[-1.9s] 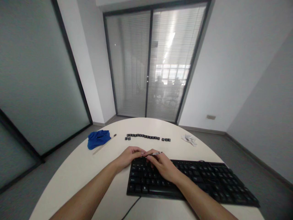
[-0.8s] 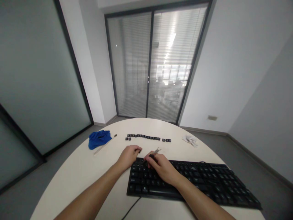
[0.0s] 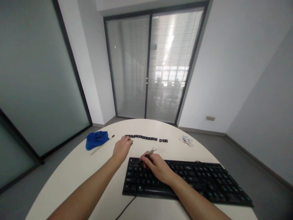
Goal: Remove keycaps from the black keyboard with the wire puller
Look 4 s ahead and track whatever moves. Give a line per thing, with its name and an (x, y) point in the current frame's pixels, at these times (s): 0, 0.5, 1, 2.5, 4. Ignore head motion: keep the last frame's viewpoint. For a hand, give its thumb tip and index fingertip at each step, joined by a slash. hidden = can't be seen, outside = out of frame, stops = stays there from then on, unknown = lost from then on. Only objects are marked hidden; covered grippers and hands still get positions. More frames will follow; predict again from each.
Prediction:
left hand: (131, 143)/(133, 144) (130, 140)/(132, 141) (130, 142)/(131, 140) (143, 165)/(145, 164) (142, 157)/(145, 158)

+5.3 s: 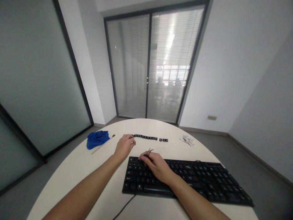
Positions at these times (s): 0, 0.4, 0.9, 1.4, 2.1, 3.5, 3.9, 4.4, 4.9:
wire keycap puller: (147, 155) (147, 155) (147, 154) (152, 149) (153, 149) (155, 148) (153, 150) stops
left hand: (135, 144)/(136, 144) (134, 139)/(135, 139) (133, 140)/(135, 138) (139, 143)/(141, 143) (142, 152)/(146, 155) (148, 160)/(150, 159) (147, 160)/(149, 159) (147, 160)/(149, 157) (147, 159)/(149, 163)
right hand: (141, 157)/(138, 160) (141, 157)/(138, 160) (142, 157)/(138, 161) (147, 150)/(145, 155) (150, 151)/(150, 159) (151, 149)/(149, 155) (148, 152)/(147, 159) (150, 150)/(146, 155) (148, 153)/(146, 160)

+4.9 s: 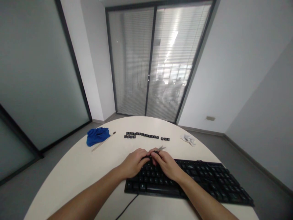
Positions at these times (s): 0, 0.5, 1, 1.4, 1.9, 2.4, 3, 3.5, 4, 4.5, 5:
black keycap: (150, 157) (149, 158) (149, 156) (146, 152) (137, 148) (134, 150) (138, 146) (139, 138) stops
left hand: (149, 158)/(152, 162) (149, 158)/(153, 159) (149, 156)/(152, 159) (147, 149)/(150, 154) (136, 145)/(139, 146) (135, 145)/(137, 144) (139, 147)/(140, 147) (140, 138)/(140, 139) (138, 138)/(139, 137) (149, 151)/(152, 152) (149, 157)/(152, 157)
right hand: (152, 152)/(149, 159) (151, 154)/(150, 162) (151, 153)/(153, 163) (150, 157)/(147, 162) (149, 157)/(145, 161) (149, 156)/(146, 163) (149, 157)/(149, 167) (150, 158)/(147, 164) (150, 158)/(149, 166) (156, 150)/(158, 158) (153, 155)/(153, 161)

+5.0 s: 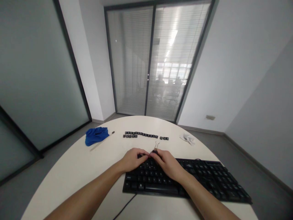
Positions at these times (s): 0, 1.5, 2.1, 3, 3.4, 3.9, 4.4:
black keycap: hidden (152, 158) (151, 157) (151, 155) (151, 154) (150, 153) (144, 148)
left hand: (148, 157)/(151, 157) (150, 159)/(153, 158) (150, 159)/(153, 158) (150, 157)/(153, 157) (150, 156)/(154, 158) (151, 152)/(153, 154) (144, 147)/(146, 146)
right hand: (151, 154)/(151, 160) (154, 149)/(151, 155) (152, 153)/(149, 158) (156, 148)/(150, 151) (155, 149)/(150, 152) (154, 150)/(152, 158) (153, 150)/(149, 153)

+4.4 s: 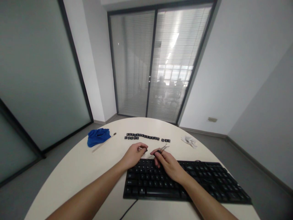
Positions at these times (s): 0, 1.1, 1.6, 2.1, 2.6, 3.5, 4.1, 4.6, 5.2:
black keycap: (146, 150) (143, 141) (142, 140) (141, 139) stops
left hand: (146, 149)/(148, 148) (143, 141)/(143, 143) (142, 138)/(142, 139) (140, 137)/(142, 137) (151, 154)/(154, 155) (152, 164)/(156, 162) (152, 168)/(154, 166) (152, 165)/(154, 165) (151, 162)/(154, 162)
right hand: (155, 152)/(151, 154) (155, 153)/(150, 156) (155, 153)/(149, 156) (155, 153)/(149, 156) (159, 150)/(157, 155) (157, 157)/(159, 166) (153, 155)/(153, 164) (156, 153)/(153, 161) (155, 155)/(151, 161)

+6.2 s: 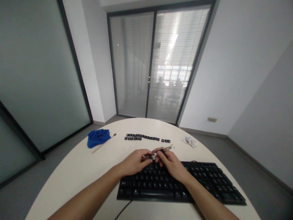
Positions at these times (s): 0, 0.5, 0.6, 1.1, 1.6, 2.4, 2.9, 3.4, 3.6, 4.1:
wire keycap puller: (163, 150) (163, 153) (163, 153) (162, 154) (161, 156) stops
black keycap: (153, 158) (152, 158) (152, 158) (150, 156) (140, 152) (143, 149) (143, 140) stops
left hand: (152, 160)/(156, 159) (152, 160)/(154, 159) (152, 159)/(154, 161) (152, 153)/(154, 157) (140, 151)/(143, 152) (143, 149)/(144, 150) (143, 139)/(144, 142) (143, 138)/(143, 140) (143, 136)/(143, 138) (141, 139)/(140, 139)
right hand: (157, 151)/(153, 154) (157, 153)/(152, 158) (157, 154)/(151, 157) (156, 155)/(150, 155) (155, 157)/(153, 166) (154, 157)/(154, 168) (154, 158)/(148, 160) (154, 158)/(149, 161) (154, 158)/(149, 160) (154, 158)/(153, 168)

